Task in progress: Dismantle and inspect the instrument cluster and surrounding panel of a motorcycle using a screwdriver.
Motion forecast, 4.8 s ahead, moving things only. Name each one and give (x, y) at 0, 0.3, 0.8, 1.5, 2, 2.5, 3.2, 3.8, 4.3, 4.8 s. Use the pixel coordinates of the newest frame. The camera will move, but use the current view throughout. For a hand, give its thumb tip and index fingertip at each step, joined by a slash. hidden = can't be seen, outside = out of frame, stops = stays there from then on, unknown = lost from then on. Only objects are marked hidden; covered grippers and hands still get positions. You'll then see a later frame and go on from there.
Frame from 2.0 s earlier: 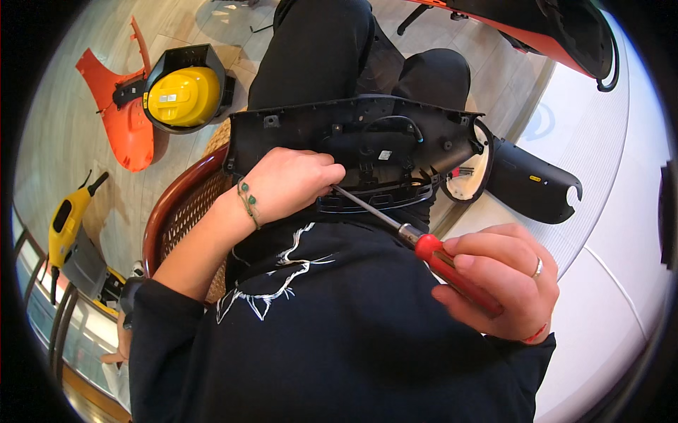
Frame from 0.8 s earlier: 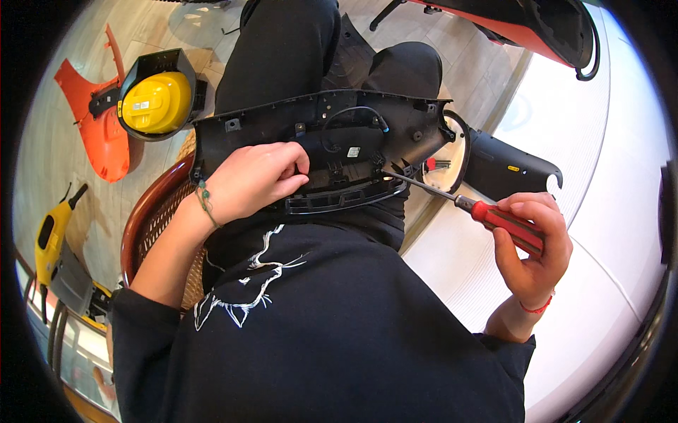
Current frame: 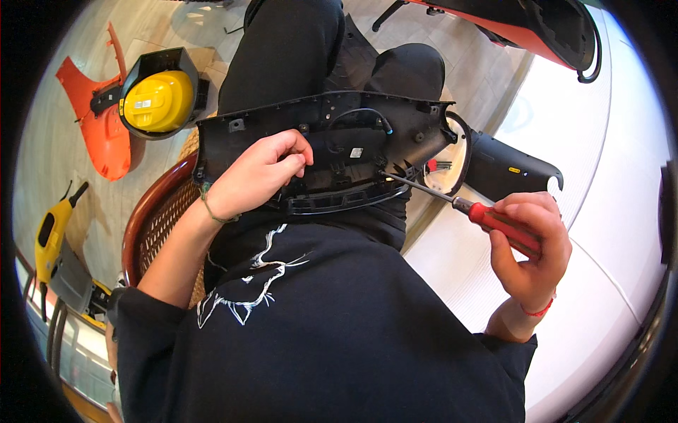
left hand: (301, 159)/(306, 165) (311, 160)/(311, 166) (326, 168)/(323, 171) (375, 171)/(381, 167) (369, 166)/(378, 165) (370, 164)/(380, 164) (372, 165)/(379, 164) (375, 164)/(377, 166) (374, 166)/(377, 165) (380, 170)/(378, 163)
right hand: (493, 228)/(510, 212) (479, 253)/(495, 234) (491, 248)/(509, 218) (485, 242)/(504, 217) (491, 243)/(502, 212) (479, 243)/(503, 214) (492, 242)/(516, 202) (505, 230)/(523, 207) (504, 231)/(522, 205) (508, 227)/(524, 203)

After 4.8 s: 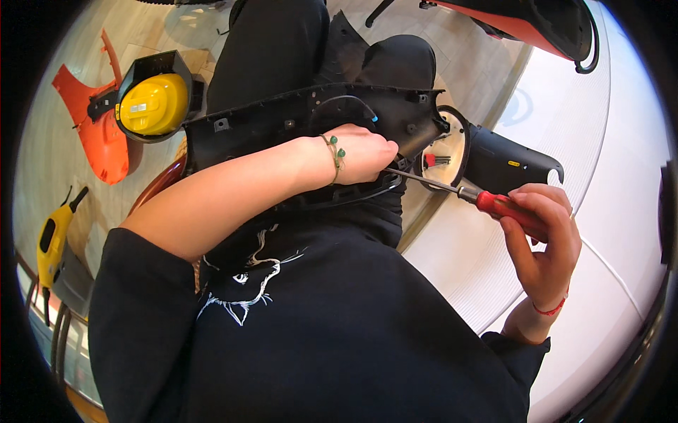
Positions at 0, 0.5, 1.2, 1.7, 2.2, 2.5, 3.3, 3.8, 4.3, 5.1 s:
red-handled screwdriver: (468, 195) (518, 186) (471, 185) (470, 190) (470, 192) (465, 194) (463, 205) (463, 204) (448, 222) (448, 226)
glossy black oblong instrument cover: (337, 194) (337, 194) (338, 195) (341, 228) (318, 183) (287, 141) (271, 125) (276, 127) (272, 156) (272, 156)
left hand: (373, 165)/(372, 158) (388, 148)/(379, 139) (311, 222)/(303, 211) (311, 264)/(305, 255) (265, 226)/(259, 212) (231, 196)/(226, 180) (216, 174)/(210, 157) (228, 168)/(224, 149) (316, 238)/(314, 230) (364, 219)/(362, 213)
right hand: (505, 222)/(520, 197) (557, 212)/(577, 195) (511, 203)/(520, 188) (508, 210)/(522, 198) (506, 215)/(519, 206) (502, 218)/(513, 207) (490, 231)/(513, 225) (489, 229)/(512, 224) (464, 260)/(478, 253) (453, 270)/(485, 239)

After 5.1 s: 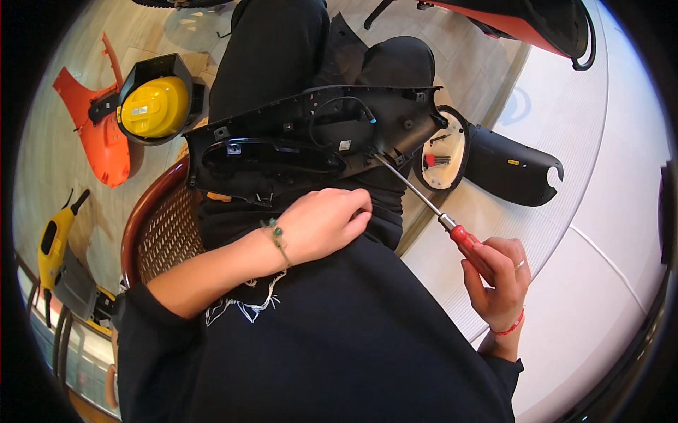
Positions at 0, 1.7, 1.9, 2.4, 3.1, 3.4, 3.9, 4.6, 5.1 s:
red-handled screwdriver: (447, 222) (457, 212) (458, 206) (461, 207) (461, 205) (462, 202) (460, 200) (466, 191) (474, 192)
left hand: (363, 217)/(361, 211) (379, 223)/(373, 219) unknown
right hand: (453, 266)/(484, 234) (483, 246)/(500, 228) (481, 242)/(500, 222) (482, 236)/(511, 211) (487, 234)/(509, 215) (484, 230)/(514, 211) (495, 231)/(523, 196) (497, 228)/(521, 195) (508, 221)/(526, 198)

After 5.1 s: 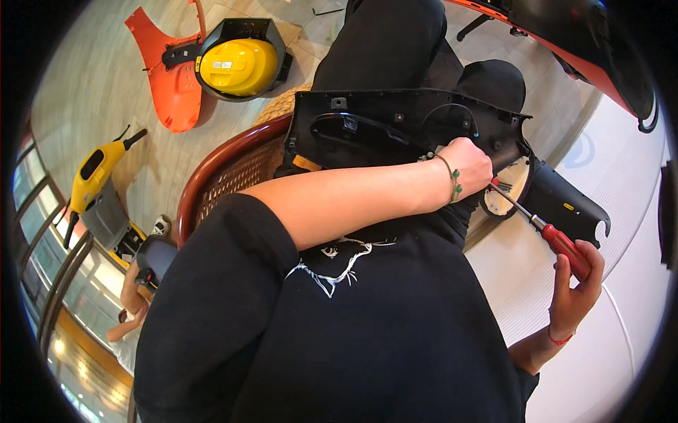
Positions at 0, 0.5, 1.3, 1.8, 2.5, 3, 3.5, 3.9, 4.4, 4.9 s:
red-handled screwdriver: (537, 223) (539, 230) (563, 244) (574, 246) (567, 239) (567, 234) stops
left hand: (468, 174)/(464, 171) (467, 176)/(463, 173) (461, 174)/(462, 164) (459, 175)/(461, 165) (455, 175)/(461, 164) (459, 171)/(460, 163) (461, 172)/(459, 166) (458, 172)/(456, 166) (461, 169)/(456, 165) (455, 143)/(452, 138)
right hand: (559, 257)/(578, 240) (560, 267)/(579, 254) (590, 280)/(601, 271) (596, 277)/(606, 272) (591, 272)/(600, 264) (591, 266)/(601, 257) stops

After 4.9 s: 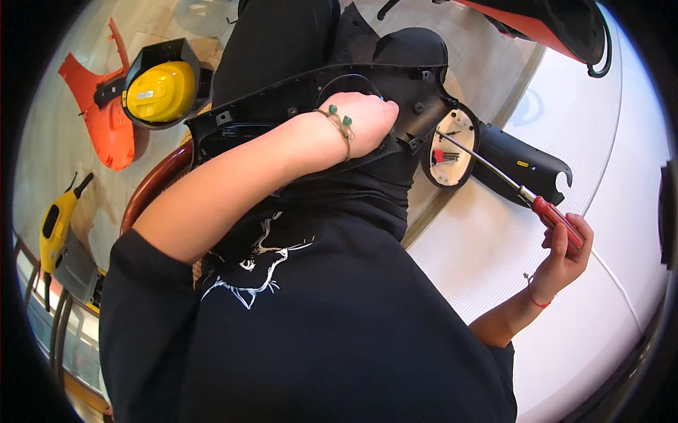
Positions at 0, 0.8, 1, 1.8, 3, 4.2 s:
red-handled screwdriver: (525, 195) (522, 192) (520, 192) (528, 191) (457, 207) (429, 203)
glossy black oblong instrument cover: (265, 140) (265, 140) (265, 140) (265, 140) (278, 156) (233, 154)
left hand: (378, 124)/(375, 120) (385, 143)/(386, 140) (386, 148)/(387, 141) (391, 143)/(390, 138) (281, 142)/(277, 131) (226, 149)/(227, 143)
right hand: (560, 224)/(568, 215) (555, 222)/(564, 213) (554, 221)/(562, 213) (562, 221)/(569, 214) (501, 229)/(525, 215) (465, 231)/(493, 220)

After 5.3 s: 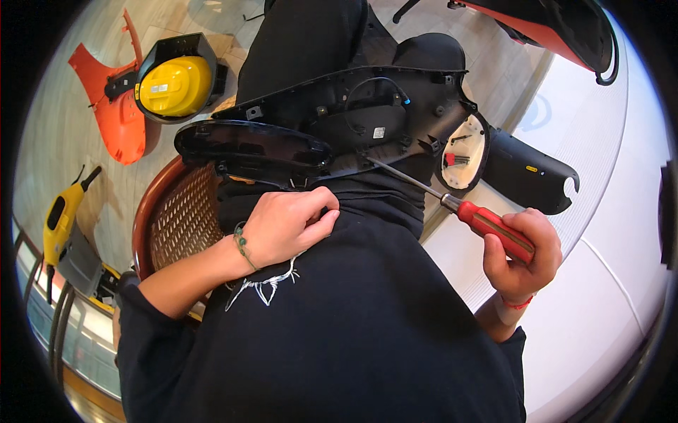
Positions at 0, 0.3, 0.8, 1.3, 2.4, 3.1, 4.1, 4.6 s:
red-handled screwdriver: (451, 202) (451, 203) (435, 211) (430, 214) (442, 206) (449, 197) (455, 207) (449, 209)
black plastic instrument panel housing: (346, 122) (346, 122) (346, 122) (346, 122) (346, 122) (346, 120) (343, 131) (334, 139)
left hand: (333, 216)/(330, 209) (334, 216)/(330, 211) (334, 217)/(331, 211) (326, 210)/(319, 207) (311, 207)/(311, 200) (294, 200)/(298, 190) (287, 198)/(285, 193) (296, 199)/(248, 192)
right hand: (488, 229)/(513, 218) (487, 230)/(513, 219) (454, 252)/(492, 240) (445, 269)/(462, 250) (467, 253)/(481, 234) (478, 235)/(504, 207) (489, 244)/(513, 214) (485, 252)/(508, 212)

